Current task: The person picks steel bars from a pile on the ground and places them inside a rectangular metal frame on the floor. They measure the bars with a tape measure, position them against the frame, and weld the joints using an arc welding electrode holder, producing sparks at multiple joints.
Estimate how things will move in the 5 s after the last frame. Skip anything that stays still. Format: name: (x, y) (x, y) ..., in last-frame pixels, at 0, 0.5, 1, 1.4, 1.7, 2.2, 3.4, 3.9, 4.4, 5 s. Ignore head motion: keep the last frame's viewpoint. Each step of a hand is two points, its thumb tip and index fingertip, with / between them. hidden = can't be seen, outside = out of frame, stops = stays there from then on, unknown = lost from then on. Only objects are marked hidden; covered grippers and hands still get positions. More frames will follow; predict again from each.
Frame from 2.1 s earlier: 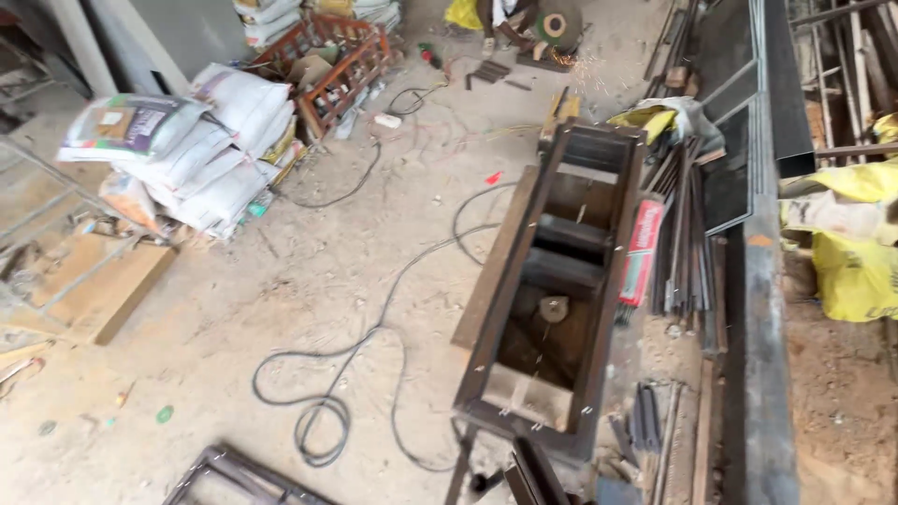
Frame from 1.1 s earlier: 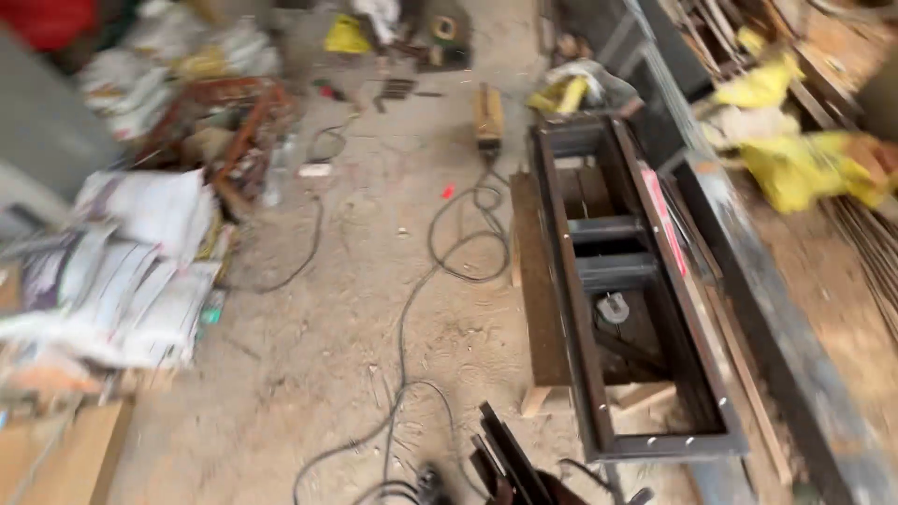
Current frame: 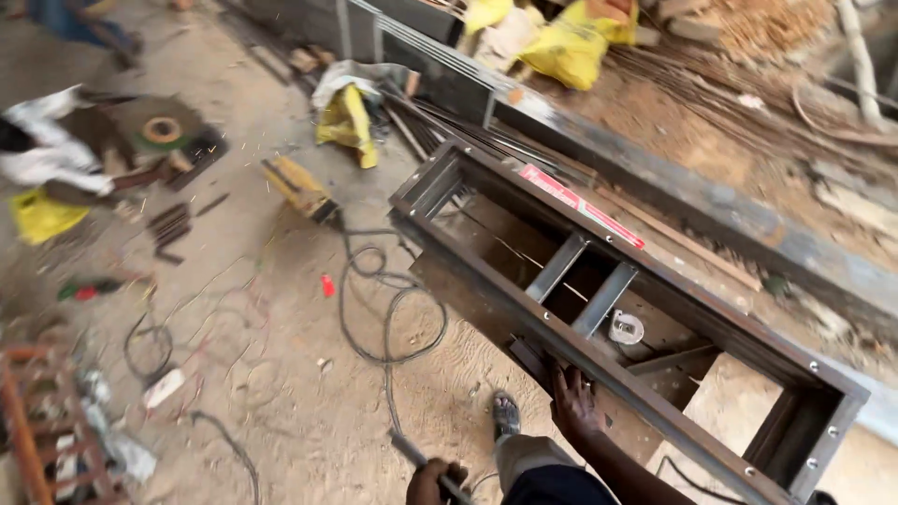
bundle of short steel bars: (544, 372) (559, 349) (569, 349) (564, 346) (568, 343) (559, 335) stops
short steel bar: (431, 469) (468, 345) (479, 271) (469, 264) stops
short steel bar: hidden hidden hidden hidden hidden (564, 446) (505, 273) (522, 258) (554, 254) (565, 252)
silver tape measure: (626, 328) (626, 328) (626, 328) (626, 328) (626, 328) (626, 328) (626, 328) (626, 328) (629, 324) (634, 355)
left hand: (441, 459)/(442, 457) (476, 354)/(473, 358) (488, 301)/(487, 304) (500, 336)/(496, 334) (523, 356)/(526, 354) (535, 360)/(538, 353) (498, 293)/(518, 293) (544, 263)/(529, 247) (556, 268)/(543, 258) (561, 267)/(548, 266)
right hand: (555, 398)/(557, 352) (563, 374)/(570, 366) (574, 378)/(584, 367) (574, 377)/(581, 374) (575, 374)/(581, 376) (566, 476)/(567, 466) (487, 308)/(499, 296) (613, 316)/(629, 310) (609, 323)/(637, 311) (607, 353)/(646, 342)

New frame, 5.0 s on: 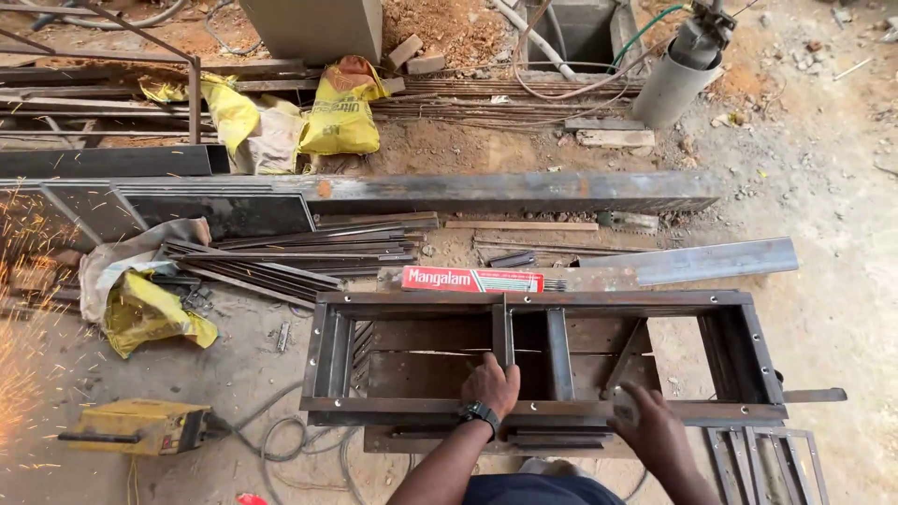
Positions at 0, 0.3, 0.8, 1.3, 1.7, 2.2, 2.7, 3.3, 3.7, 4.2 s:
silver tape measure: (624, 404) (615, 417) (670, 417) (723, 418) (588, 307) (582, 301) (580, 301) (581, 301) (581, 300) (601, 364)
right hand: (609, 423)/(626, 386) (612, 429)/(621, 405) unknown

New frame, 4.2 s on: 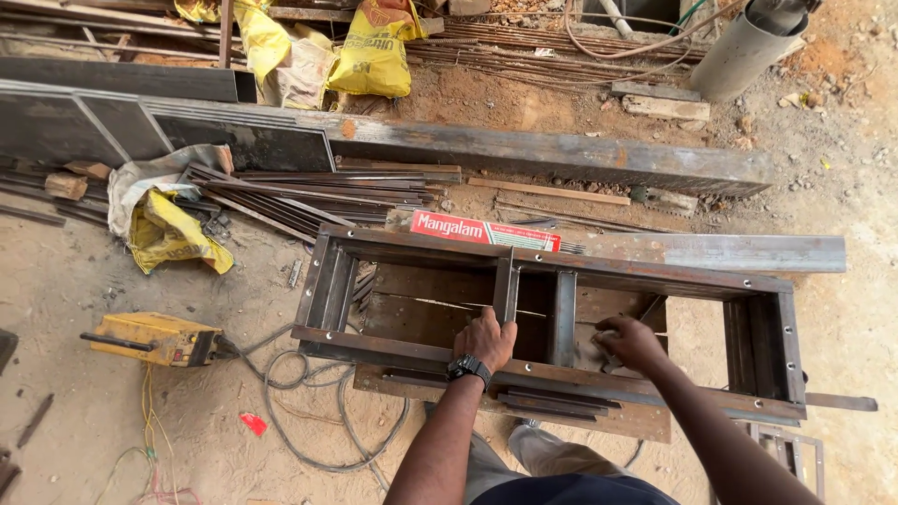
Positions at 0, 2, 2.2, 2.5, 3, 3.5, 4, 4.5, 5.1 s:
black welding electrode holder: hidden hidden hidden (674, 362) (602, 354) (597, 354) (602, 354) (611, 351) outside

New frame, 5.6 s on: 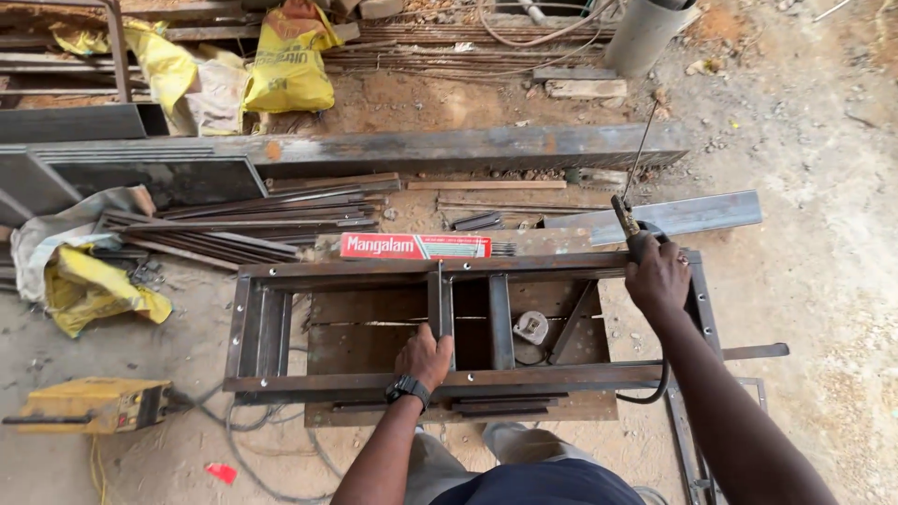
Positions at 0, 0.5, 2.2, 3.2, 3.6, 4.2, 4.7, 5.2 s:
silver tape measure: (530, 327) (529, 324) (650, 452) (474, 371) (476, 369) stops
black welding electrode holder: (634, 238) (644, 254) stops
left hand: (444, 335)/(430, 338) (444, 334)/(430, 337) (443, 370)/(441, 347) (438, 382)/(419, 381) (442, 380)/(420, 375) (446, 381)/(420, 379) (437, 384)/(425, 371) (432, 390)/(425, 372)
right hand: (628, 265)/(649, 235) (526, 347)/(524, 305) (631, 420)/(641, 408) (468, 371)/(472, 362) stops

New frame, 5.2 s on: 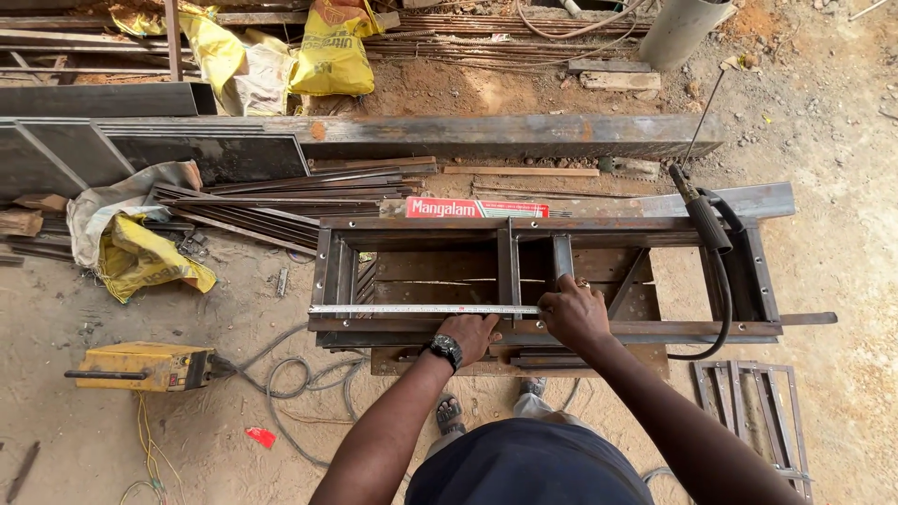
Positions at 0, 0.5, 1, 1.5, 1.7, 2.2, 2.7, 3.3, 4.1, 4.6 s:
silver tape measure: (553, 310) (574, 291) (597, 289) stops
black welding electrode holder: (702, 215) (702, 215) (702, 215) (695, 206) (717, 202) (749, 411) (684, 450) (601, 431) (592, 421) (589, 421)
left hand: (499, 335)/(490, 322) (495, 330)/(491, 315) (493, 334)/(488, 316) (493, 338)/(486, 317) (489, 326)/(482, 323) (497, 305)/(484, 313) (501, 303)/(472, 318) (503, 305)/(466, 318) (494, 303)/(474, 310) (496, 306)/(474, 305)
right hand: (539, 316)/(543, 308) (556, 302)/(556, 291) (604, 274)/(610, 260) (693, 237)/(712, 222) (710, 240)/(734, 224) (744, 450)/(781, 416) (675, 504)/(706, 448) (588, 497)/(622, 401) (580, 488)/(615, 394) (582, 489)/(618, 397)

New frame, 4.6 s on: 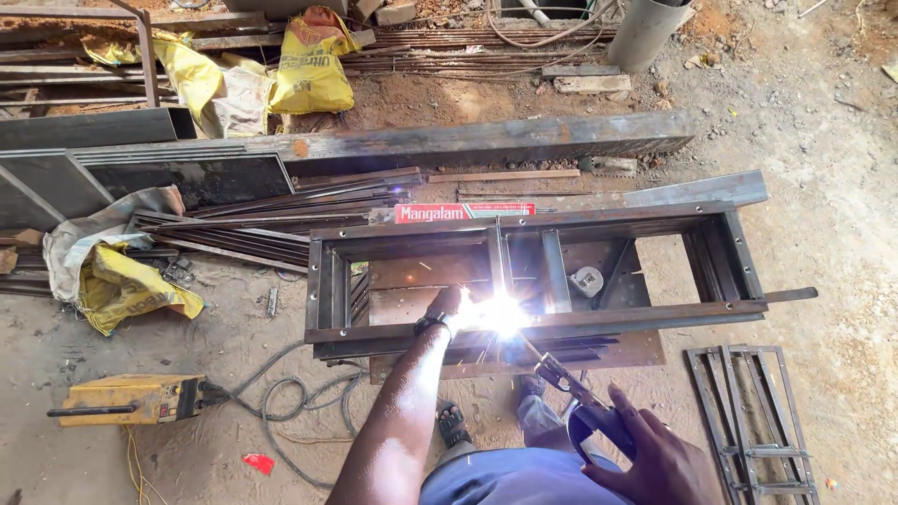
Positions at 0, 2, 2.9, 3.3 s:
short steel bar: (460, 360) (460, 360) (435, 379) (434, 377)
silver tape measure: (586, 281) (586, 281) (578, 296) (578, 295)
black welding electrode holder: (589, 407) (851, 234) (698, 214) (698, 214)
left hand: (489, 306)/(467, 307) (484, 311)/(452, 326) (432, 375)/(426, 389) (444, 367)/(436, 385)
right hand: (589, 473)/(616, 380) (834, 270)/(862, 244) (570, 312)/(571, 282) (575, 307)/(577, 282)

